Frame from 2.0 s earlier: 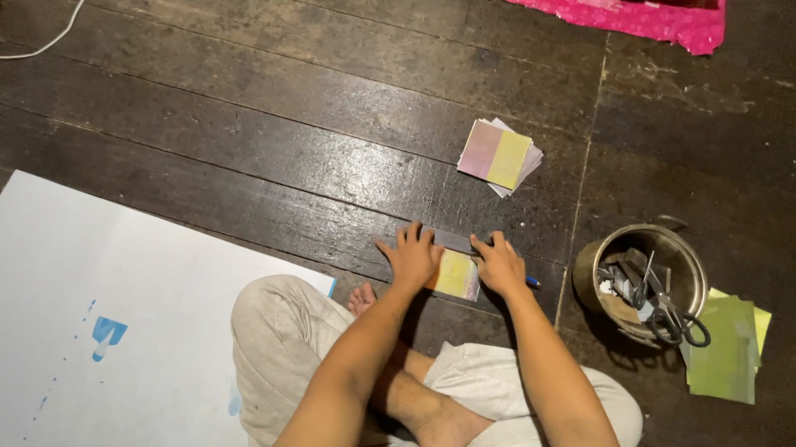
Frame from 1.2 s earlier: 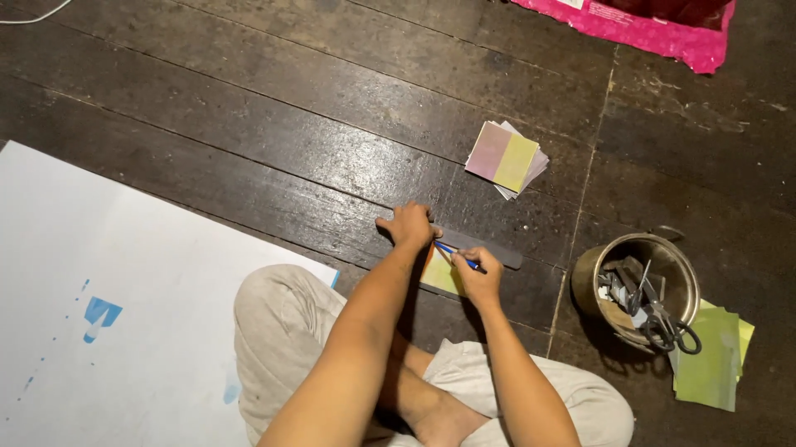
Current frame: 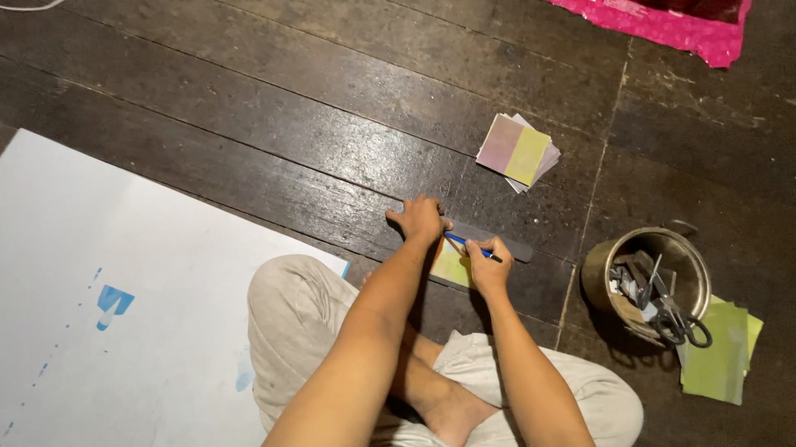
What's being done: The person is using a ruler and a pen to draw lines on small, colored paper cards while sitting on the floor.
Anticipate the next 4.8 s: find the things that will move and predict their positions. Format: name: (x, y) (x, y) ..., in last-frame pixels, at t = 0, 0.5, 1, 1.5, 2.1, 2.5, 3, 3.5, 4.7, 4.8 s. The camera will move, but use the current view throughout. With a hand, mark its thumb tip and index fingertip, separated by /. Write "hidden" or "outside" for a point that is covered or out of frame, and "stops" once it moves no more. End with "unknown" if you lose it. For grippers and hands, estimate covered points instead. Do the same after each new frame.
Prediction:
metal ruler: (468, 232) (471, 238) (468, 241) (478, 238) (478, 238) (478, 238) (478, 238) (480, 237) (529, 238) (529, 238)
blue pencil: (474, 247) (558, 279) (542, 333) (581, 398) (566, 380) (500, 396) (542, 329) (560, 300) (500, 308) (500, 308)
yellow card with pale purple edge: (455, 263) (455, 263) (455, 263) (455, 263) (455, 263) (455, 263) (467, 267) (469, 268) (470, 256) (471, 256)
left hand: (444, 224)/(439, 207) (443, 225)/(434, 212) (438, 242)/(433, 222) (425, 251)/(426, 232) (423, 254)/(426, 235) (426, 256)/(429, 235) (466, 269)/(438, 229) (461, 281)/(441, 223) (443, 249)/(444, 231) (443, 251)/(445, 234)
right hand: (466, 246)/(474, 251) (561, 271)/(571, 268) (566, 411)/(553, 422) outside outside outside (505, 275)/(524, 258) (507, 264)/(519, 248) (490, 281)/(504, 257) (489, 286)/(503, 260)

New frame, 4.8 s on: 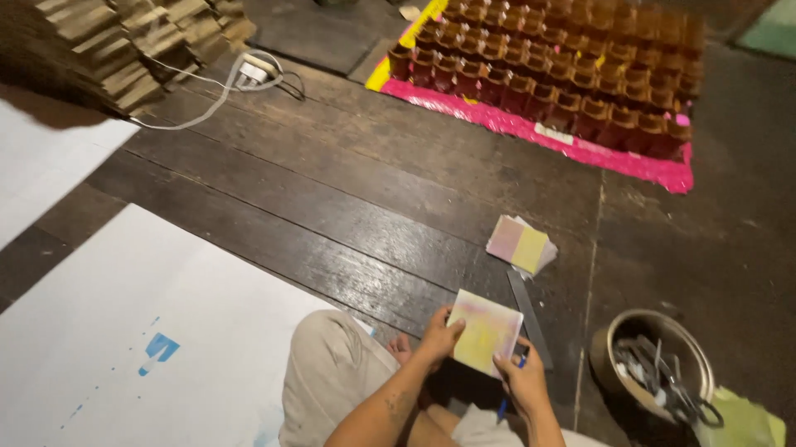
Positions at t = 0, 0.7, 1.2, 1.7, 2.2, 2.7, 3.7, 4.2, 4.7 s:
blue pencil: (512, 386) (517, 388) (527, 387) (552, 389) outside outside outside outside outside
yellow card with pale purple edge: (484, 333) (487, 331) (502, 328) (523, 326) outside outside stops
left hand: (460, 326)/(461, 312) (462, 332)/(459, 313) (469, 342)/(470, 322) (489, 344)/(488, 324) (518, 299)/(509, 280) (506, 268)/(492, 243) (485, 349)/(490, 324) (473, 407)/(485, 380) (473, 414)/(485, 387)
right hand: (501, 362)/(513, 340) (506, 358)/(520, 336) (518, 358)/(533, 334) (540, 367)/(552, 350) outside outside outside stops

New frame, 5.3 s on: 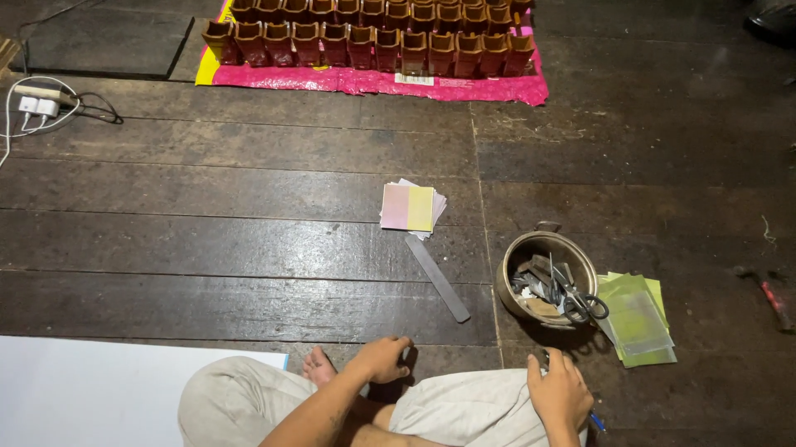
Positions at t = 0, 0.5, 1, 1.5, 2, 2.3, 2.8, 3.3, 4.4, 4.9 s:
metal ruler: (438, 278) (438, 278) (438, 278) (438, 278) (438, 278) (438, 278) (431, 277) (425, 284) (379, 283) (381, 283)
blue pencil: (595, 420) (540, 375) (492, 335) (539, 338) (591, 340) (598, 347) (500, 338) (455, 298) stops
pink and yellow card: (407, 207) (407, 207) (404, 203) (403, 211) (395, 202) (391, 237) (387, 312) (384, 310) (379, 312) (378, 308)
left hand: (402, 372)/(407, 343) (403, 338)/(404, 316) (403, 225)/(379, 210) (391, 226)/(378, 220) (383, 223)/(375, 218) (370, 259)/(363, 242) (366, 338)/(371, 298) (372, 326)/(370, 295) (369, 310)/(352, 280) (356, 284)/(353, 277)
right hand: (533, 360)/(549, 354) (486, 317)/(497, 302) (475, 333)/(484, 319) (478, 317)/(486, 303) (571, 335)/(586, 325) (576, 341)/(592, 333) (447, 318)/(459, 295) (446, 308)/(454, 293) (407, 296)/(404, 284) (405, 293)/(406, 277)

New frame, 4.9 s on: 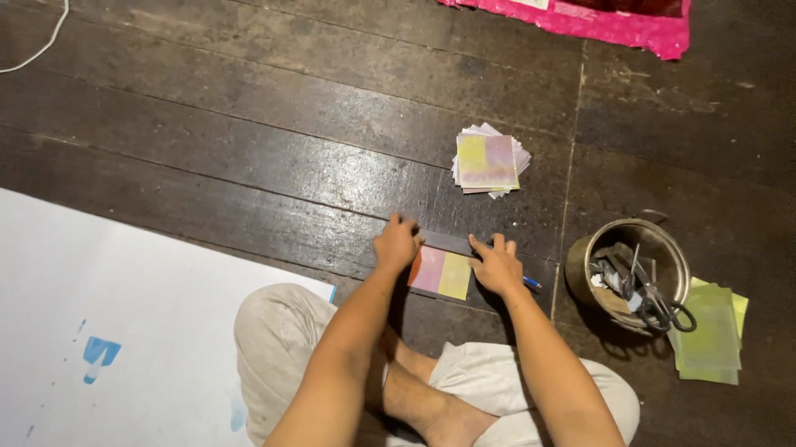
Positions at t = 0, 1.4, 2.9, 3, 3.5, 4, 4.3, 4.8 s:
metal ruler: (448, 242) (454, 243) (453, 242) (456, 244) (462, 238) (535, 250) (541, 255) (547, 251)
blue pencil: (526, 281) (505, 269) (510, 267) (538, 275) (546, 275) (556, 281) (559, 288) (563, 292)
pink and yellow card: (440, 272) (440, 272) (440, 272) (440, 272) (445, 269) (452, 266) (469, 279) (455, 276)
left hand: (420, 236)/(416, 227) (420, 235)/(411, 218) (421, 234)/(410, 217) (422, 235)/(412, 218) (431, 262)/(421, 217) (454, 314)/(443, 266) (457, 304)/(469, 246) (441, 275)/(437, 248)
right hand: (472, 258)/(475, 238) (492, 264)/(495, 265) (502, 264)/(504, 266) (531, 264)/(535, 263) (491, 268)/(496, 249) (532, 278)/(546, 270) (532, 284)/(545, 278) (538, 286)/(550, 282)

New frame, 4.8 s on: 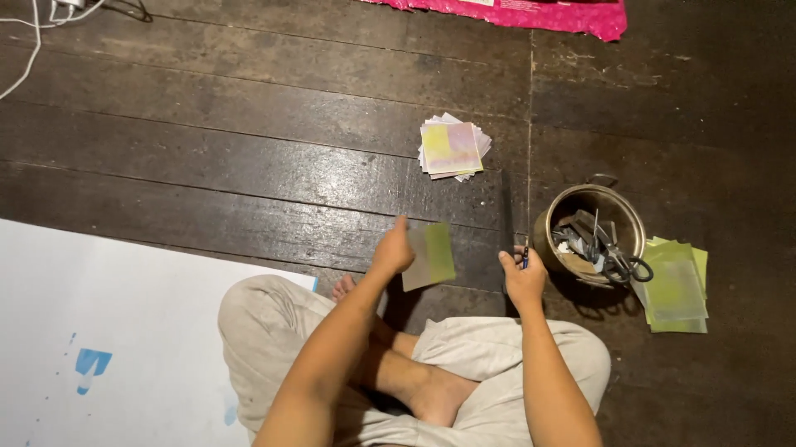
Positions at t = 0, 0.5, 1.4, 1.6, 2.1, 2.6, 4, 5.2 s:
metal ruler: (507, 223) (501, 227) (413, 236) (411, 228) (408, 222) (401, 222) (405, 222) (496, 230)
blue pencil: (524, 258) (518, 260) (464, 251) (463, 244) (464, 235) (434, 231) (415, 231) (510, 254)
pink and yellow card: (427, 256) (412, 245) (411, 246) (414, 248) stops
left hand: (411, 254)/(407, 230) (393, 256)/(377, 249) (396, 252)/(385, 247) (399, 251)/(385, 232) (394, 232)/(389, 222) (378, 218)/(363, 201) (381, 215)/(367, 205) (410, 255)/(408, 219)
right hand: (501, 255)/(512, 250) (495, 257)/(506, 253) (440, 253)/(436, 237) (441, 244)/(435, 231) (439, 233)/(435, 220) (424, 220)/(423, 230) (401, 231)/(407, 231) (491, 261)/(503, 245)

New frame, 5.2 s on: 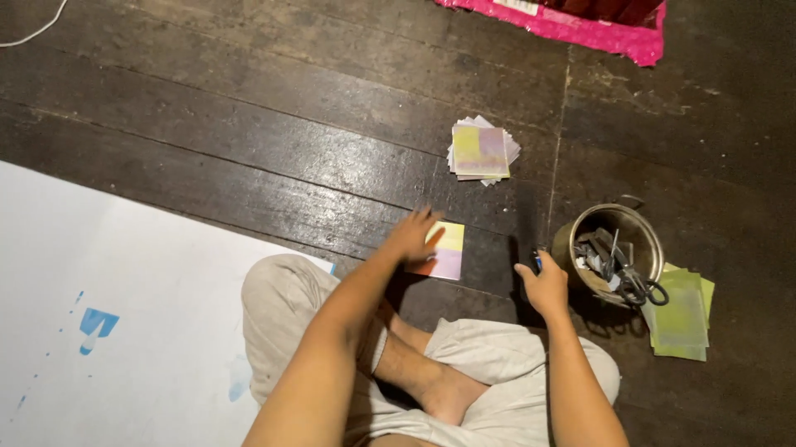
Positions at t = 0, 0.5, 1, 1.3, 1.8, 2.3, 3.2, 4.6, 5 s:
metal ruler: (527, 236) (535, 232) (530, 231) (525, 232) (488, 228) (450, 229) stops
blue pencil: (539, 261) (534, 263) (529, 263) (528, 263) (508, 251) (503, 237) (501, 237) (498, 244) (448, 230)
pink and yellow card: (437, 250) (438, 256) (445, 244) (450, 240) (448, 237) (451, 244) (441, 245) stops
left hand: (438, 251)/(439, 215) (437, 281)/(417, 249) (446, 258)/(426, 227) (458, 255)/(429, 230) (444, 242)/(427, 218) (446, 248)/(423, 209) (425, 219)/(425, 212) (419, 205)/(422, 200) (420, 210)/(421, 201)
right hand: (519, 265)/(532, 252) (512, 264)/(525, 254) (510, 260)/(520, 252) (508, 258)/(520, 249) (492, 259)/(503, 234) (469, 246)/(466, 227) (471, 234)/(470, 221) (489, 240)/(492, 243) (440, 227)/(445, 229)

